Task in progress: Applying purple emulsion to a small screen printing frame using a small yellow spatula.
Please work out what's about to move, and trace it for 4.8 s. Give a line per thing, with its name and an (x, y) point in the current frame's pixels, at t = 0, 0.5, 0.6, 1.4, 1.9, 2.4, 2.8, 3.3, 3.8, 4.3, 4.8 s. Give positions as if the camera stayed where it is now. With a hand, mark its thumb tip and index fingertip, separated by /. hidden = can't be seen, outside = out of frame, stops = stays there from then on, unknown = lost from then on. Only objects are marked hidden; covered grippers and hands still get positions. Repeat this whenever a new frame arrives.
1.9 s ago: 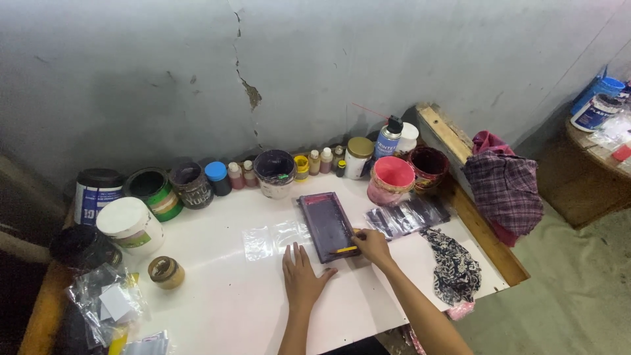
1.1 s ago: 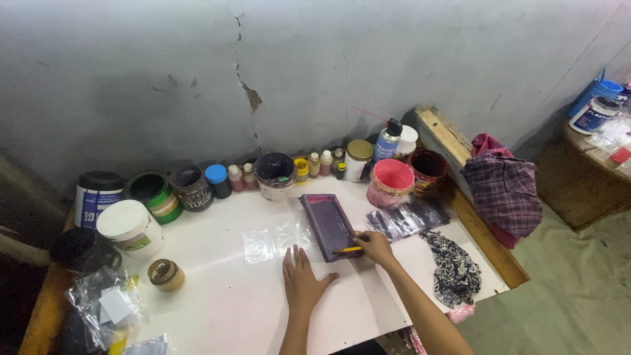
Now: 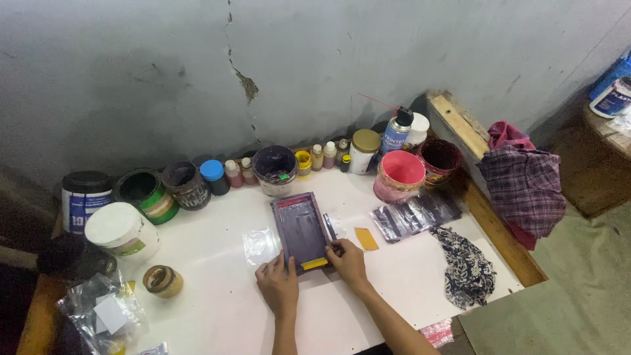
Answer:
black and white patterned rag: (467, 270) (467, 270) (467, 270) (470, 261) (387, 291) (381, 303) (378, 294) (382, 294) (383, 290) stops
left hand: (291, 259)/(281, 252) (293, 260)/(284, 253) (293, 260)/(284, 253) (282, 266)/(276, 257) stops
right hand: (327, 248)/(330, 244) (328, 247)/(330, 244) (327, 247)/(330, 244) (444, 276)/(455, 272) (376, 321)/(378, 329) (354, 265)/(351, 255) (359, 259)/(344, 243) (361, 258)/(344, 243) (358, 258)/(336, 245) (355, 253)/(336, 243) (354, 254)/(336, 248)

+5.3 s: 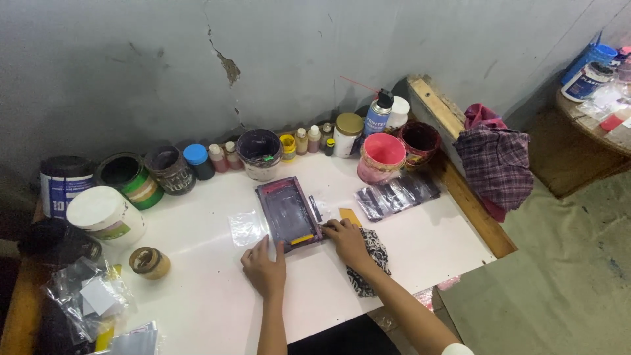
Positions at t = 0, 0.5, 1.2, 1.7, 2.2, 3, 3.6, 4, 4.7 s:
ink-stained yellow spatula: (302, 239) (302, 239) (302, 239) (302, 239) (294, 227) (292, 212) (292, 208) (287, 218) (281, 199)
left hand: (280, 244)/(267, 237) (282, 244)/(273, 239) (282, 244)/(273, 238) (292, 251)/(271, 229) (300, 247)/(273, 228) (301, 246)/(272, 228) (302, 247)/(275, 229) (298, 250)/(276, 230) (302, 247)/(274, 229)
right hand: (337, 234)/(321, 227) (339, 234)/(321, 226) (330, 247)/(327, 227) (310, 244)/(305, 226) (296, 231)/(297, 236) (296, 219)/(294, 216) (290, 210)/(292, 209) (290, 225)/(292, 224) (286, 204)/(285, 204)

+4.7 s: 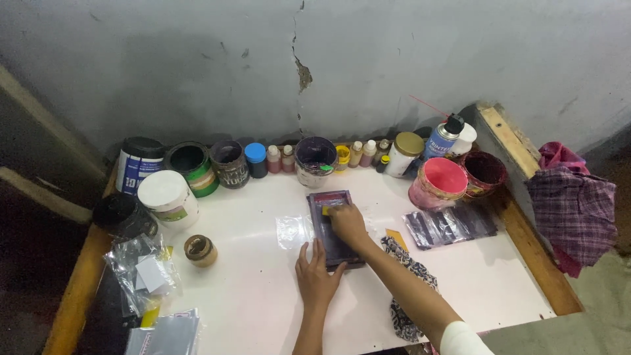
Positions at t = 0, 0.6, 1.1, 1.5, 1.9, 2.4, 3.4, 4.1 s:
ink-stained yellow spatula: (327, 210) (336, 255) (341, 254) (335, 245) (336, 245) (335, 216) (334, 208) (333, 235)
right hand: (333, 215)/(331, 215) (341, 263)/(342, 261) (350, 257)/(353, 261) (339, 250)/(338, 249) (340, 246)/(337, 247) (340, 218)/(335, 214) (340, 209)/(333, 205) (341, 262)/(333, 229)

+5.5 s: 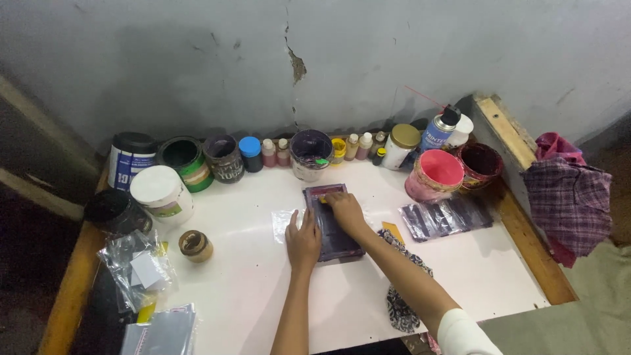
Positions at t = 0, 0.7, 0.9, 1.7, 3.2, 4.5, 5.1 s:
ink-stained yellow spatula: (324, 199) (335, 241) (333, 210) (336, 237) (327, 200) (320, 215) (334, 236)
right hand: (330, 200)/(323, 197) (342, 242)/(335, 242) (340, 210)/(334, 212) (347, 240)/(339, 237) (330, 200)/(325, 200) (330, 216)/(322, 215) (340, 239)/(333, 237)

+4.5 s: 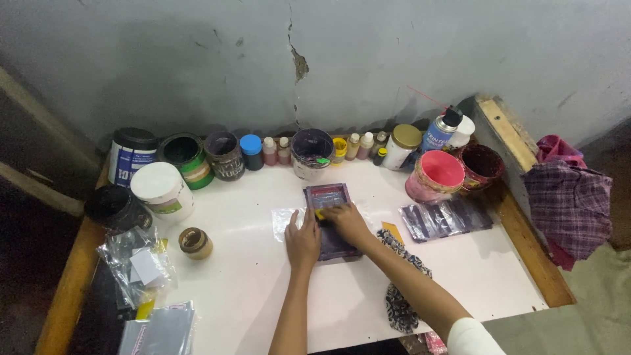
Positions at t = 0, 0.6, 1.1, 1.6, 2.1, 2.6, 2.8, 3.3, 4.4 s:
ink-stained yellow spatula: (320, 214) (335, 237) (329, 198) (335, 232) (345, 255) (376, 259) stops
black and white patterned rag: (406, 283) (406, 283) (406, 283) (406, 283) (406, 283) (418, 299) (421, 304) (419, 318) (395, 307)
left hand: (314, 226)/(313, 208) (314, 226)/(313, 208) (313, 226)/(312, 208) (314, 226)/(312, 208) (313, 227)/(312, 209) (323, 241)/(316, 230) (371, 266)/(380, 286) (385, 263)/(389, 275) (386, 260)/(391, 274)
right hand: (330, 215)/(322, 214) (339, 238)/(333, 236) (335, 199)/(327, 196) (340, 233)/(334, 231) (345, 253)/(340, 253) (387, 258)/(392, 246) (400, 255)/(400, 248) (388, 267)/(382, 263) (394, 259)/(390, 256)

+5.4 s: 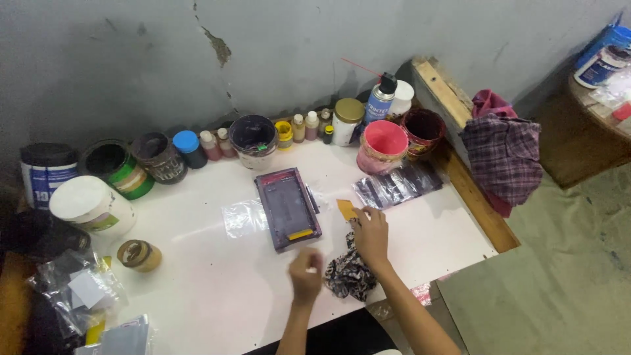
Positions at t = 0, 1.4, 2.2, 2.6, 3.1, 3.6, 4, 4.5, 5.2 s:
small purple screen printing frame: (288, 208) (286, 203) (263, 213) stops
ink-stained yellow spatula: (300, 234) (300, 234) (300, 234) (300, 234) (300, 234) (300, 234) (300, 234) (300, 234) (231, 244)
left hand: (316, 253)/(322, 260) (270, 230)/(266, 228) (248, 240)/(242, 236) (254, 239)/(250, 235) (259, 249)/(248, 226) (290, 254)/(249, 215) (288, 249)/(248, 217) stops
right hand: (355, 221)/(355, 208) (335, 222)/(328, 206) (335, 215)/(336, 201) (335, 216)/(337, 201) (337, 215)/(339, 201) (336, 215)/(336, 203) (334, 215)/(336, 204) (308, 222)/(309, 208) (275, 234)/(273, 234)

